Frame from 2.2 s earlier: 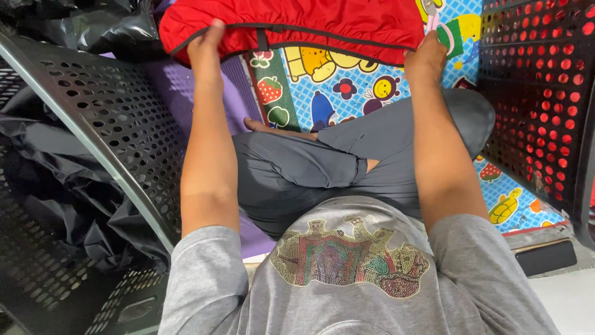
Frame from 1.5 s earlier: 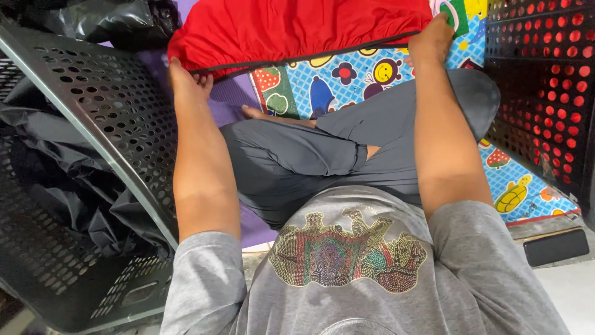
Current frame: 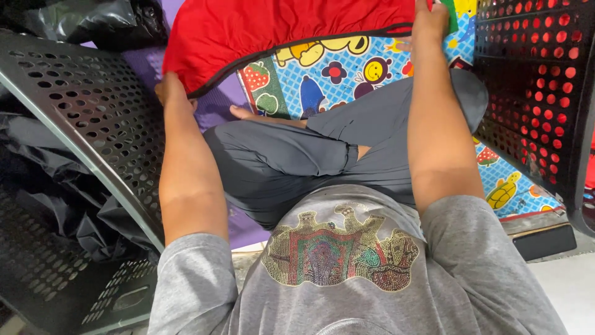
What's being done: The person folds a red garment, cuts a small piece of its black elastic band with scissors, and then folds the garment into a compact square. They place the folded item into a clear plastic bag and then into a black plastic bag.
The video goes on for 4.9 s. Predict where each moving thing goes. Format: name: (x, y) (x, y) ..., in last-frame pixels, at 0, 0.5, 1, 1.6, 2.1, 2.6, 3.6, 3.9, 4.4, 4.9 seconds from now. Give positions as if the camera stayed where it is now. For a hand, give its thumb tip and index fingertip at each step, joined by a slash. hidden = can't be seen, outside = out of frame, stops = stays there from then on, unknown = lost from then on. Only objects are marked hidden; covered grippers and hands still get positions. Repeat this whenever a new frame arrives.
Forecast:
red garment with black elastic trim: (284, 20) (290, 15) outside outside outside outside outside outside outside outside
left hand: (173, 76)/(176, 79) (180, 58)/(166, 39) (267, 37)/(247, 1) (294, 23)/outside outside (305, 8)/outside outside outside outside outside
right hand: outside (401, 17)/outside outside outside outside outside outside outside outside outside

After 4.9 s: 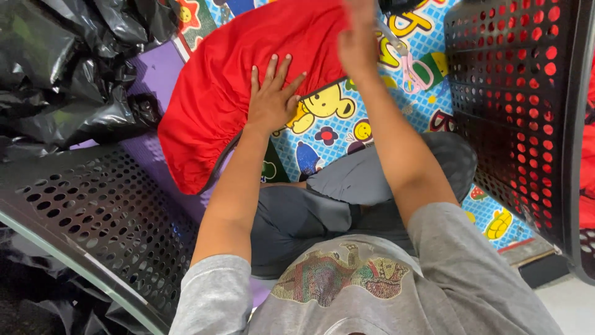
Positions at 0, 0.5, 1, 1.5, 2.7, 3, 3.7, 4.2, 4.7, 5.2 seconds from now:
red garment with black elastic trim: (260, 61) (257, 60) (275, 54) (301, 62) (297, 104) (280, 119) (275, 123) (272, 117) (266, 113) (266, 109)
left hand: (299, 96)/(303, 73) (296, 91)/(297, 63) (295, 85)/(294, 56) (216, 92)/(182, 73) (238, 134)/(240, 132) (248, 154)/(250, 149) (222, 154)/(243, 143) (258, 156)/(243, 144) (241, 160)/(228, 154) (221, 162)/(227, 157)
right hand: (348, 36)/outside (355, 25)/(364, 11) (385, 45)/(395, 38) (418, 39)/(429, 25) (380, 91)/(397, 94) (280, 148)/(291, 147) (257, 186)/(250, 172) (310, 117)/(305, 109) (309, 120)/(301, 112) (296, 124)/(292, 99)

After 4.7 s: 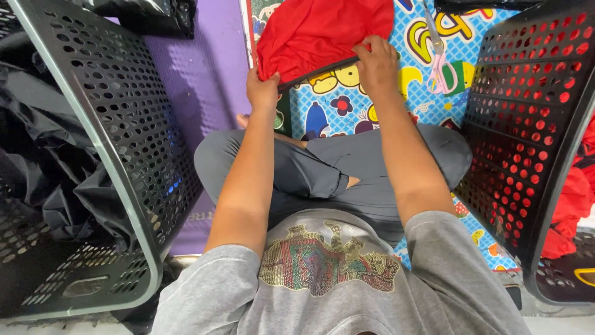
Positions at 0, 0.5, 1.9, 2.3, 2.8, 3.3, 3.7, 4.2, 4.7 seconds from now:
red garment with black elastic trim: (321, 35) (322, 32) (309, 42) (307, 39) (322, 37) (323, 26) (325, 18) (331, 13) (323, 10)
left hand: (275, 76)/(263, 67) (255, 71)/(260, 70) (312, 85)/(315, 64) (314, 86)/(318, 64) (280, 73)/(268, 68) (261, 61)/(259, 60) (323, 61)/(316, 27) (314, 52)/(311, 21) (316, 53)/(310, 21)
right hand: (359, 60)/(356, 47) (345, 58)/(352, 32) (371, 49)/(391, 24) (379, 38)/(390, 31) (399, 38)/(407, 30) (393, 42)/(404, 35) (398, 42)/(422, 33) (340, 34)/(350, 6) outside

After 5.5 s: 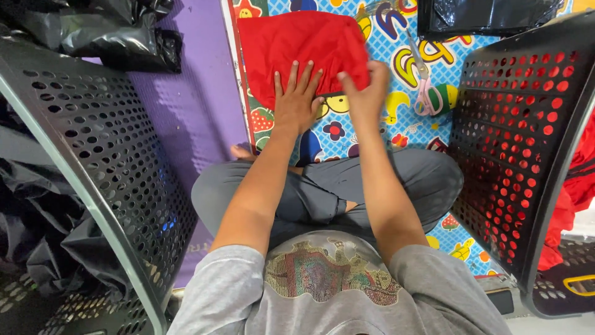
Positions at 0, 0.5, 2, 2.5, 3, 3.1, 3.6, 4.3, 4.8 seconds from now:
red garment with black elastic trim: (303, 54) (291, 53) (308, 62) (313, 64) (331, 63) (325, 65) (304, 67) (301, 67) (298, 69)
left hand: (321, 96)/(318, 69) (312, 99)/(309, 97) (299, 100)/(303, 73) (327, 108)/(346, 85) (291, 87)/(292, 63) (276, 85)/(252, 72) (280, 86)/(275, 83) (286, 98)/(280, 85) (307, 99)/(307, 84)
right hand: (343, 74)/(363, 66) (306, 86)/(307, 66) (348, 82)/(350, 67) (342, 81)/(375, 67) (382, 83)/(395, 75) (365, 88)/(371, 77) (303, 110)/(298, 97) (305, 116)/(296, 102) (317, 101)/(313, 76)

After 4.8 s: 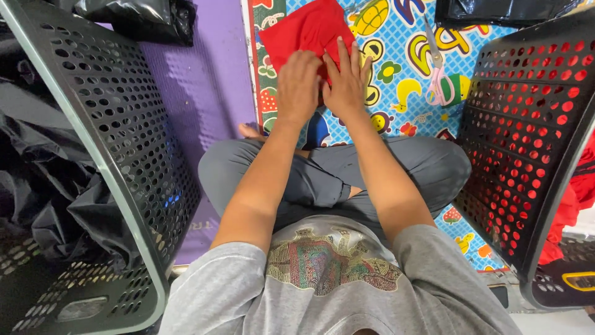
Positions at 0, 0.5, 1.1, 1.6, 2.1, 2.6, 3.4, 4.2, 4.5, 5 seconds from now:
red garment with black elastic trim: (311, 45) (308, 54) (313, 53) (311, 57) (321, 53) (321, 48) (324, 54) (307, 60) (305, 59) (308, 63)
left hand: (317, 78)/(319, 61) (332, 54)/(338, 29) (318, 47)/(320, 13) (322, 70)/(327, 32) (311, 77)/(307, 54) (332, 93)/(340, 72) (322, 94)/(322, 75) (317, 104)/(320, 97) (310, 95)/(309, 80) (301, 72)/(284, 59)
right hand: (327, 82)/(325, 54) (324, 86)/(331, 55) (320, 97)/(335, 54) (322, 96)/(339, 51) (326, 83)/(341, 49) (331, 89)/(341, 51) (350, 77)/(364, 63) (328, 97)/(322, 83) (322, 104)/(311, 89) (320, 112)/(311, 91)

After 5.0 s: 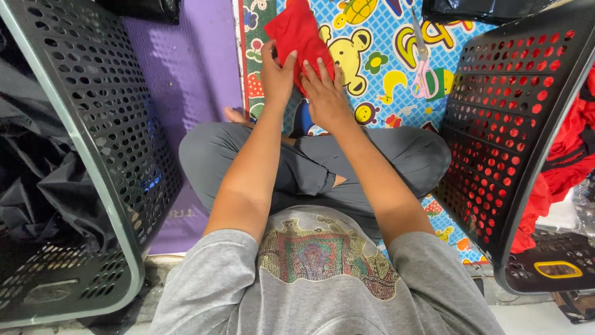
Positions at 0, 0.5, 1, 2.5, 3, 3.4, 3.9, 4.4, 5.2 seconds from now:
left hand: (294, 55)/(277, 41) (280, 31)/(277, 38) (318, 56)/(319, 28) (308, 56)/(309, 24) (286, 87)/(310, 51) (295, 93)/(313, 60) (295, 86)/(304, 73) (303, 65)/(292, 40) (281, 36)/(277, 25)
right hand: (311, 98)/(303, 76) (308, 97)/(302, 72) (307, 97)/(302, 74) (319, 104)/(311, 84) (325, 99)/(311, 85) (320, 100)/(310, 86) (318, 99)/(309, 65) (310, 54)/(308, 28) (303, 33)/(303, 6)

